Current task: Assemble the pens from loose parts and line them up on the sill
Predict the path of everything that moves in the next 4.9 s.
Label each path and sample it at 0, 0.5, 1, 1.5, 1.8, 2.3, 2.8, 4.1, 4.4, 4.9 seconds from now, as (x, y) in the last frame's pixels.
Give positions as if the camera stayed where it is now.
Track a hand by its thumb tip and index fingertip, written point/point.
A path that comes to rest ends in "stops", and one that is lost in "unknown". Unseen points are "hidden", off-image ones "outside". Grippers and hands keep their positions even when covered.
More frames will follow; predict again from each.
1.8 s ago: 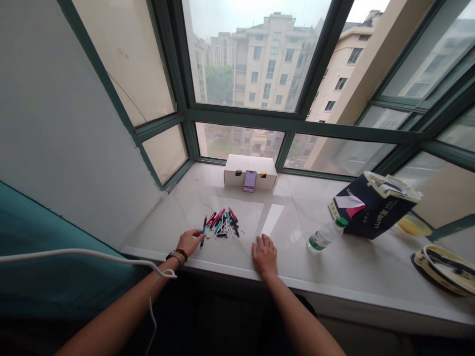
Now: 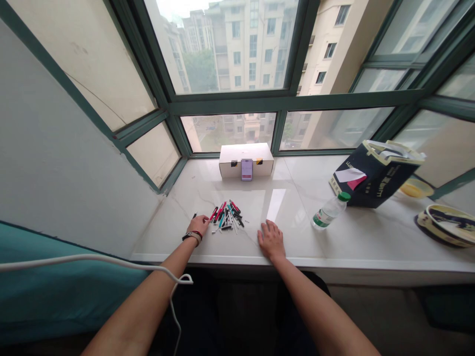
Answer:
red pen barrel: (214, 213) (214, 213) (209, 211) (201, 238) (193, 240) (216, 231) (215, 236) (217, 235) (215, 234) (224, 238)
left hand: (210, 220)/(208, 220) (213, 219)/(210, 221) (207, 217)/(205, 218) (194, 232)/(196, 233) (193, 230)/(194, 235) (223, 230)/(217, 234) (219, 235)/(217, 239) (219, 232)/(221, 224) (218, 232)/(220, 228) (225, 238)/(228, 230)
right hand: (261, 232)/(261, 225) (261, 233)/(262, 225) (262, 233)/(262, 225) (261, 234)/(262, 225) (261, 233)/(261, 225) (261, 233)/(262, 225) (261, 233)/(262, 225) (243, 231)/(242, 231) (236, 227)/(234, 226) (237, 227)/(236, 229)

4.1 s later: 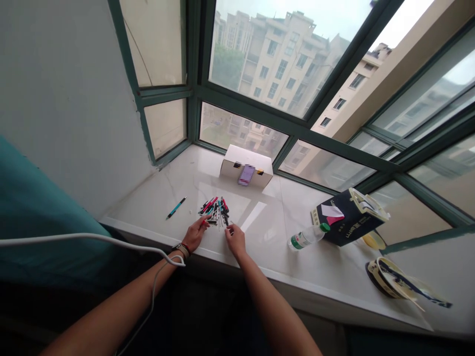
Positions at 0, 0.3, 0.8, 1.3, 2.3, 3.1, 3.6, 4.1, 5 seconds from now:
red pen barrel: (203, 224) (201, 224) (209, 230) (211, 229) (214, 229) hidden hidden (211, 229) (213, 228)
thin white ink refill: (226, 222) (221, 219) (220, 220) (221, 223) (214, 225) hidden hidden hidden hidden
left hand: (207, 223)/(211, 216) (205, 222)/(207, 220) (211, 230)/(215, 223) (213, 230)/(215, 225) (212, 230)/(213, 230) (211, 232)/(212, 231) (210, 233)/(212, 232) (212, 230)/(212, 229) (213, 229)/(212, 230)
right hand: (227, 230)/(226, 229) (222, 224)/(220, 221) (222, 224)/(221, 225) (225, 224)/(223, 225) (212, 225)/(210, 224) (190, 210)/(191, 205) (196, 212)/(193, 210) (199, 208)/(196, 206) (213, 228)/(208, 223)

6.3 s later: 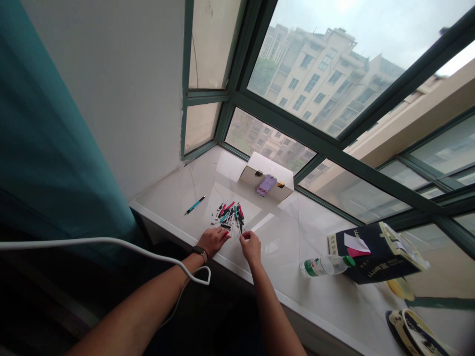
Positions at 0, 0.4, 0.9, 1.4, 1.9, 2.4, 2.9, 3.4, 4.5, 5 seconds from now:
right hand: (243, 236)/(242, 236) (244, 242)/(241, 236) (243, 224)/(239, 223) (242, 228)/(239, 224) (248, 232)/(248, 230) (248, 232)/(248, 233) (248, 233)/(249, 233) (248, 233)/(246, 234) (248, 224)/(247, 225) (245, 221)/(244, 217)

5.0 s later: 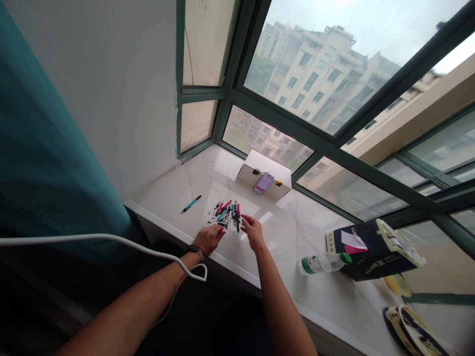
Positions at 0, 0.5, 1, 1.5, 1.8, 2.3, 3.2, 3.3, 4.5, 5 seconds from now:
right hand: (242, 219)/(241, 216) (232, 218)/(229, 216) (229, 222)/(227, 219) (241, 222)/(239, 220) (235, 225)/(234, 224) (236, 216)/(236, 215) unknown

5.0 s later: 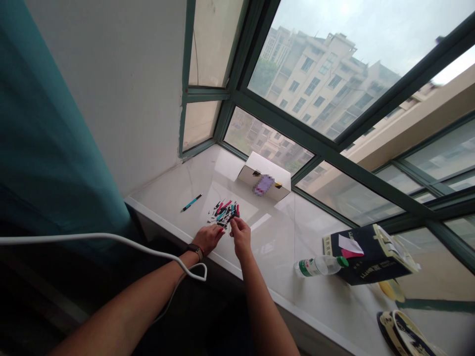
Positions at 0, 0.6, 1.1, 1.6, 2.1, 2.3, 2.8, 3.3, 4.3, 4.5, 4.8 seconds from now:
right hand: (232, 220)/(231, 219) (229, 223)/(229, 221) (226, 226)/(225, 226) (226, 224)/(226, 225) (225, 224)/(226, 227) (225, 224)/(227, 225) (224, 222)/(229, 228) (225, 221)/(224, 227) (232, 229)/(227, 232) (232, 230)/(229, 231) (228, 228)/(231, 236)

